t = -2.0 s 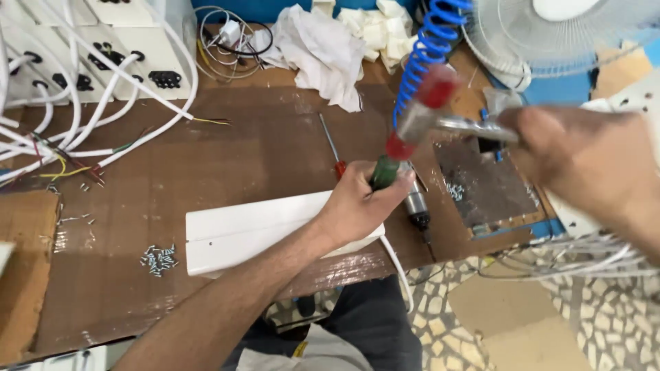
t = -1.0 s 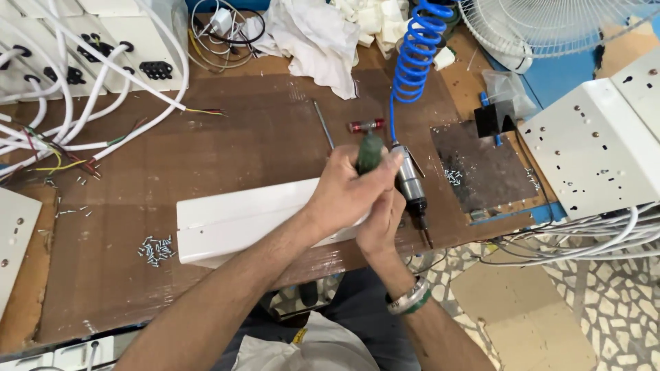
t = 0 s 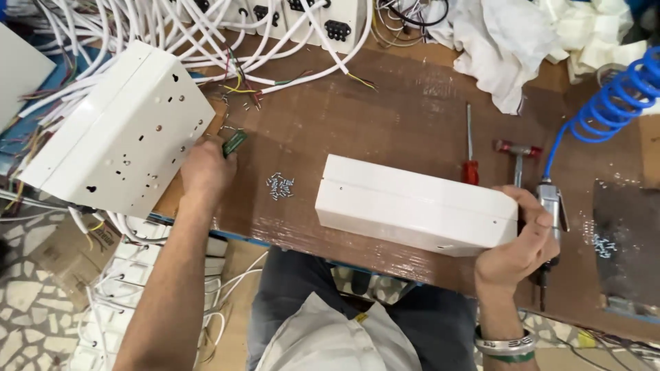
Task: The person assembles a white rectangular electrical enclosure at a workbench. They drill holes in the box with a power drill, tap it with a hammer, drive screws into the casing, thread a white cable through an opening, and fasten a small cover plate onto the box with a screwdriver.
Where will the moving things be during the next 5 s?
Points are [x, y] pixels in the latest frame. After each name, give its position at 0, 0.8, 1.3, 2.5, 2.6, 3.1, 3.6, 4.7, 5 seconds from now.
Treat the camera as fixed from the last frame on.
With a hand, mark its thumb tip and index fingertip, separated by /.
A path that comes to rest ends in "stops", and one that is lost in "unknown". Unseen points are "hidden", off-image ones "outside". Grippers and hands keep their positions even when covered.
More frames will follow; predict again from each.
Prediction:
silver pneumatic screwdriver: [550, 222] [550, 222] [550, 222] outside outside outside outside outside outside
small silver screw: hidden hidden hidden hidden [468, 279] [463, 270] [464, 268] [513, 238] [511, 204]
left hand: [232, 155]/[225, 152] [317, 151]/[320, 140] [270, 171]/[269, 177] [466, 286]/[476, 278] [460, 281]/[471, 271] [455, 278]/[463, 268] [457, 277]/[465, 269] [492, 243]/[501, 193] [501, 208]/[517, 156]
right hand: [550, 216]/[503, 190] [543, 215]/[503, 192] [597, 237]/[548, 194] outside outside outside outside outside [629, 160]/outside

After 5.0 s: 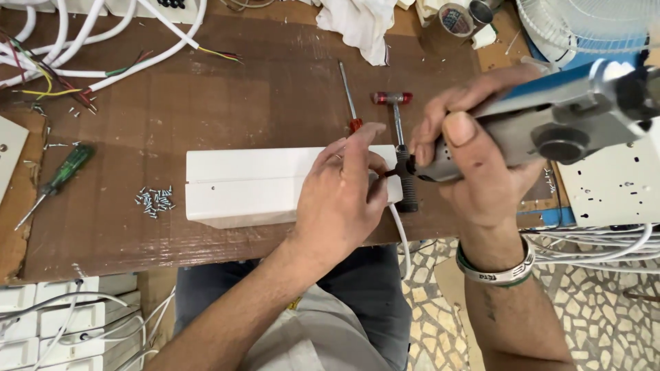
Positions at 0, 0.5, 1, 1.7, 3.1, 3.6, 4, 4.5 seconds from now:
white rectangular enclosure: [291, 185] [290, 182] [292, 184] [291, 183] [265, 178] [207, 202] stops
silver pneumatic screwdriver: [521, 132] [496, 122] [510, 122] [499, 132] [446, 94] [329, 145] [328, 145] [335, 136]
small silver screw: [378, 176] [374, 170] [374, 167] [368, 164] [345, 171] hidden hidden hidden
left hand: [375, 178]/[375, 126] [394, 204]/[367, 141] [393, 204]/[369, 146] [394, 200]/[368, 150] [304, 202]/[292, 163] [93, 218]/[98, 208] [106, 211]/[110, 218] [101, 221]/[91, 226]
right hand: [455, 122]/[475, 99] [408, 141]/[413, 112] [439, 129]/[445, 107] [426, 133]/[440, 116] [455, 49]/[447, 41] [323, 101]/[311, 92] [326, 106]/[310, 97] [323, 112]/[312, 99]

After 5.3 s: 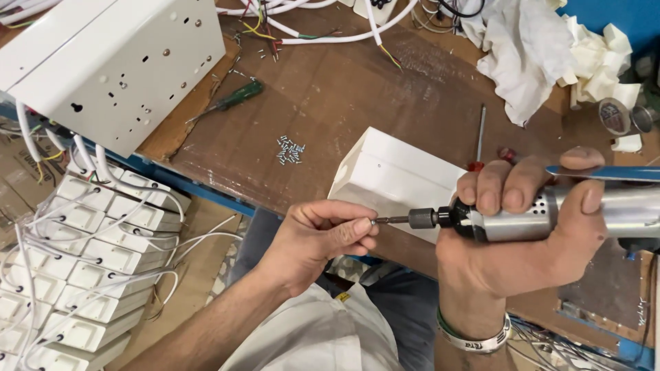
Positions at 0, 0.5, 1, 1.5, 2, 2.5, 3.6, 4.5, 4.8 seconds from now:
white rectangular enclosure: [407, 182] [407, 182] [407, 182] [432, 186] [428, 192] [442, 203] [442, 203] [463, 214] [458, 204]
red-headed hammer: [507, 157] [507, 157] [507, 157] [507, 157] [507, 157] [507, 157] [526, 204] [540, 229] [524, 229]
green-handled screwdriver: [226, 102] [226, 102] [226, 102] [226, 102] [226, 102] [226, 102] [255, 96] [325, 174] [358, 154]
silver pneumatic screwdriver: [547, 213] [546, 218] [569, 174] [538, 174] [561, 162] [652, 237] [620, 275] stops
small silver screw: [372, 221] [378, 226] [394, 172] [384, 176] hidden hidden hidden hidden hidden
left hand: [360, 226]/[369, 216] [369, 231]/[377, 224] [372, 136]/[380, 115] [377, 118]/[391, 131] [370, 119]/[386, 130] [451, 221]/[463, 205] [265, 107]/[263, 89] [355, 138]/[371, 130] [374, 206]/[396, 140]
right hand: [598, 191]/[580, 159] [594, 196]/[571, 165] [628, 146]/[610, 123] [577, 146]/[561, 128] [628, 136]/[603, 118] outside [519, 233]/[525, 217] [499, 245]/[520, 219] [496, 246]/[518, 213]

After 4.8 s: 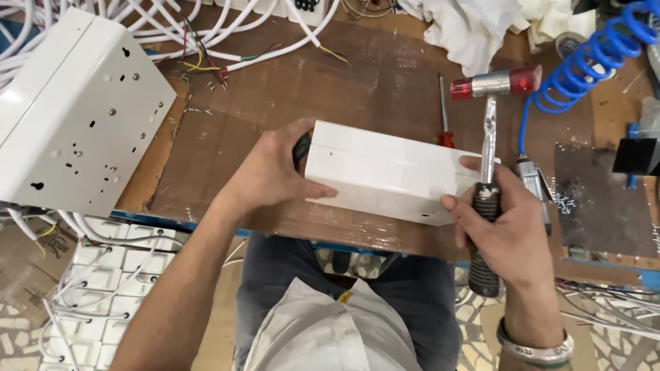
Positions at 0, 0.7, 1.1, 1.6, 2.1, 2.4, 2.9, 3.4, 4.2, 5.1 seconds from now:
white rectangular enclosure: [400, 173] [399, 141] [397, 143] [392, 144] [402, 146] stops
red-headed hammer: [487, 180] [488, 138] [487, 139] [480, 138] [514, 65] [496, 82] [507, 71] [518, 60] [488, 201] [488, 201]
green-handled screwdriver: [301, 153] [258, 86] [328, 77] [337, 65] [347, 66] [343, 71] [346, 69] [349, 71] outside [186, 144]
silver pneumatic screwdriver: [534, 191] [534, 191] [534, 191] [534, 191] [534, 191] [534, 191] [534, 191] [534, 191] [537, 192] [543, 229]
left hand: [324, 197]/[324, 129] [242, 18]/[260, 93] outside/[328, 71] [375, 56]/[348, 96] [384, 72]/[368, 103] [379, 73]/[359, 113] [383, 74]/[361, 113] [381, 77]/[354, 113] outside/[314, 48] [224, 190]/[226, 187]
right hand: [448, 204]/[462, 165] [448, 153]/[457, 128] [448, 155]/[457, 131] [446, 155]/[450, 131] [512, 105]/[508, 96] [497, 106]/[497, 89] [495, 84]/[506, 74] [511, 97]/[535, 79] [523, 195]/[544, 186] [579, 203]/[575, 163]

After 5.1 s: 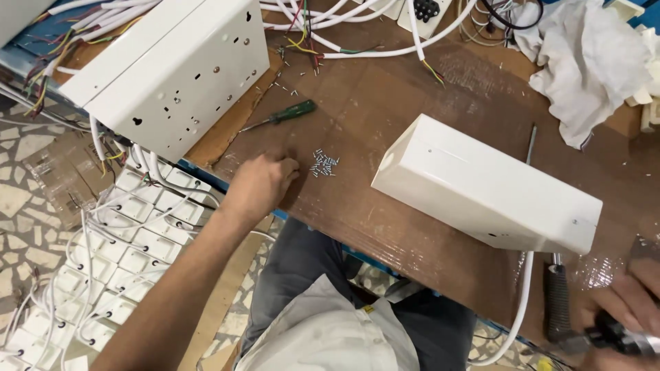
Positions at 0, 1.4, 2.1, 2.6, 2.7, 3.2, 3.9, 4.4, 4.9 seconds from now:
white rectangular enclosure: [487, 188] [487, 188] [487, 188] [487, 188] [487, 188] [487, 188] [487, 188] [487, 188] [485, 208]
silver pneumatic screwdriver: [634, 340] [652, 304] [630, 308] [638, 310] [637, 310] [624, 282] [620, 233] [595, 103] [566, 90]
small silver screw: hidden hidden hidden hidden hidden [423, 249] [428, 219] [435, 158] [432, 156]
left hand: [291, 175]/[292, 172] [337, 204]/[342, 194] [309, 188]/[312, 184] [319, 200]/[309, 193] [343, 219]/[336, 215] [413, 259]/[418, 246] [418, 223]/[434, 178] [430, 169]/[430, 110] [460, 185]/[448, 134]
right hand: outside outside outside outside outside outside [626, 186]/[636, 168] [533, 75]/[542, 55] [488, 84]/[499, 56]

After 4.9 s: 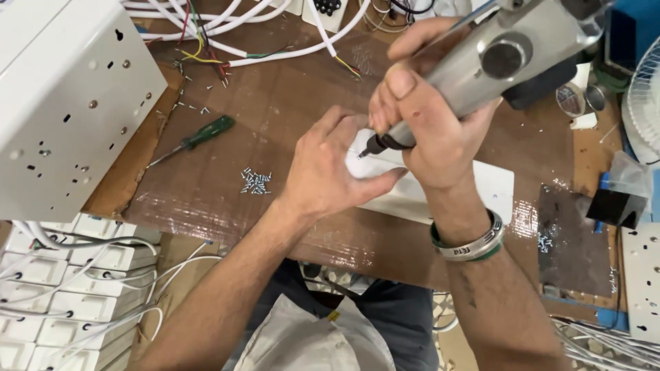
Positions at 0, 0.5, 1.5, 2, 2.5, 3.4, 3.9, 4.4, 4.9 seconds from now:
white rectangular enclosure: [421, 185] [417, 178] [416, 179] [414, 177] [412, 178] [416, 173] [449, 189] [445, 193] [433, 221]
silver pneumatic screwdriver: [469, 80] [471, 79] [471, 66] [464, 74] [474, 87] [460, 78] [453, 68] [635, 128] [508, 217]
small silver screw: [495, 197] [495, 197] [495, 197] [495, 197] [495, 197] [495, 197] [495, 197] [491, 217] [486, 237]
small silver screw: [359, 157] [356, 151] [356, 150] [356, 150] [353, 148] [357, 148] [383, 159] hidden hidden
left hand: [393, 173]/[373, 124] [387, 163]/[374, 124] [385, 158]/[372, 124] [383, 157]/[372, 128] [377, 156]/[371, 122] [376, 155]/[370, 123] [381, 152]/[377, 122] [371, 144]/[363, 110] [359, 180]/[326, 155]
right hand: [399, 76]/[404, 47] [395, 84]/[412, 53] [394, 77]/[406, 57] [381, 83]/[402, 65] [394, 87]/[421, 64] [378, 85]/[406, 59] [389, 76]/[401, 57] [612, 106]/[608, 94] [505, 223]/[518, 219]

